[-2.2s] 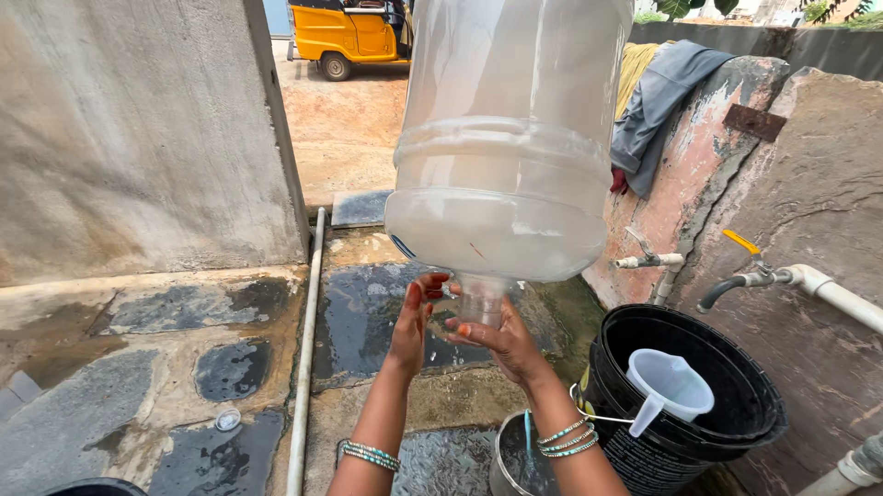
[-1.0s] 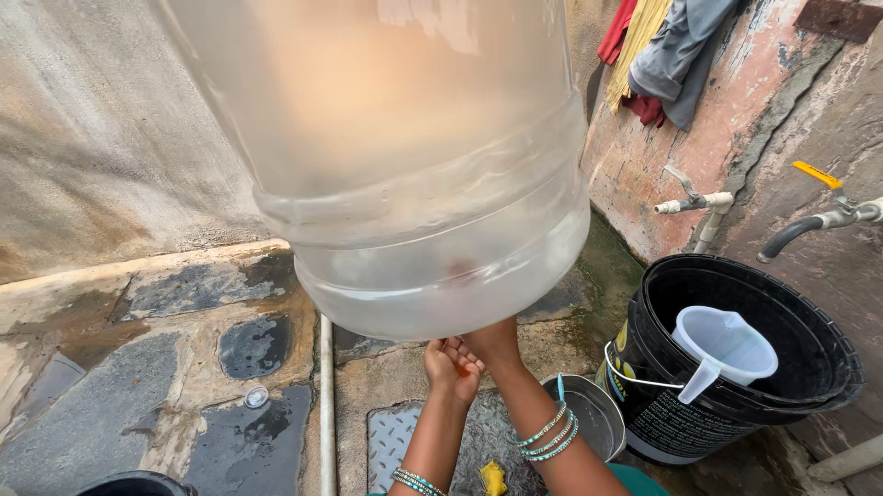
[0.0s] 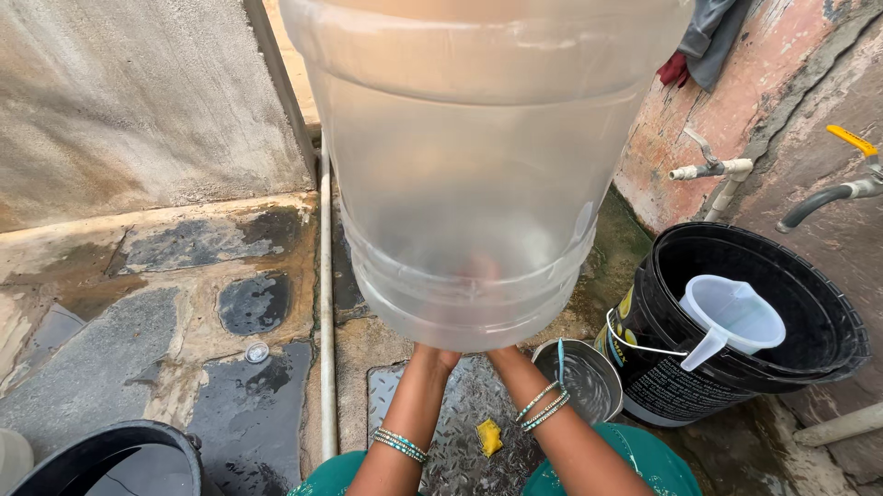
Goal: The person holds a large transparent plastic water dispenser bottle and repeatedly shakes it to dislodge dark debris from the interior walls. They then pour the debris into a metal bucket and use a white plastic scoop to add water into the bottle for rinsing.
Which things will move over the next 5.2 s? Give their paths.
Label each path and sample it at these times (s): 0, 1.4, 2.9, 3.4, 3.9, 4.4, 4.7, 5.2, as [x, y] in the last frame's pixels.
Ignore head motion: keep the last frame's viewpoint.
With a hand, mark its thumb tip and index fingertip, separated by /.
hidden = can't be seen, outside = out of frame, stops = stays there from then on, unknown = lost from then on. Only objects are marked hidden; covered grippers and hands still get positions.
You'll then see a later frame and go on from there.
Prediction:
large transparent plastic water bottle: [476, 138] [285, 177] [526, 149] [230, 234] [512, 176] [369, 206] [557, 172] [345, 196]
left hand: [440, 283]/[454, 273] [222, 280]/[257, 255] [336, 268]/[356, 244] [175, 276]/[228, 250] [255, 278]/[291, 245] [196, 278]/[255, 234] [242, 299]/[301, 232] [235, 279]/[282, 237]
right hand: [442, 280]/[464, 251] [448, 319]/[453, 293] [467, 305]/[487, 264] [425, 346]/[436, 297] [476, 311]/[481, 280] [459, 313]/[468, 283] [475, 290]/[482, 261] [467, 316]/[476, 288]

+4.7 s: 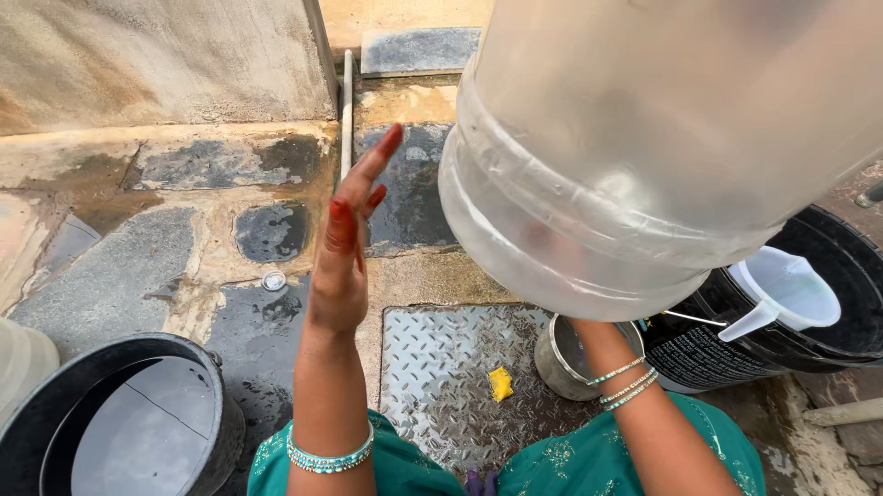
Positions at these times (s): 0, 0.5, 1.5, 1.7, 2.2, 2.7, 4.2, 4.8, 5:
large transparent plastic water bottle: [648, 117] [411, 114] [588, 81] [653, 72] [301, 43] [632, 31] [608, 46] outside [599, 69]
left hand: [321, 207]/[377, 142] [296, 188]/[341, 150] [381, 216]/[385, 160] [349, 199]/[360, 149] [264, 191]/[319, 150] [463, 237]/[497, 233] [462, 259]/[480, 248] [476, 246]/[514, 242] [474, 247]/[494, 238]
right hand: [529, 239]/[540, 209] [515, 265]/[526, 236] [502, 257]/[515, 227] [507, 263]/[517, 232] [493, 254]/[522, 215] [494, 236]/[505, 211] [474, 266]/[490, 234] [500, 233]/[506, 226] [478, 237]/[485, 224]

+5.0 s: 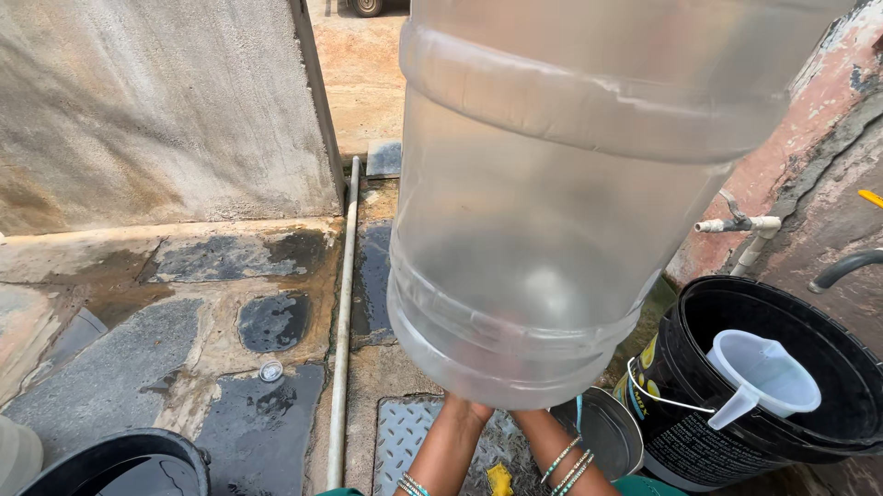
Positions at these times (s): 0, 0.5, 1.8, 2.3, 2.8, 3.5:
large transparent plastic water bottle: [559, 172] [480, 194] [527, 149] [398, 200] [489, 189] [641, 182]
left hand: [463, 332]/[482, 322] [459, 327]/[477, 315] [268, 302]/[293, 273] [255, 298]/[318, 255] [263, 303]/[320, 263] [265, 328]/[335, 255]
right hand: [463, 323]/[471, 310] [495, 362]/[505, 344] [494, 316]/[508, 291] [484, 339]/[503, 305] [494, 333]/[514, 299] [497, 332]/[521, 296]

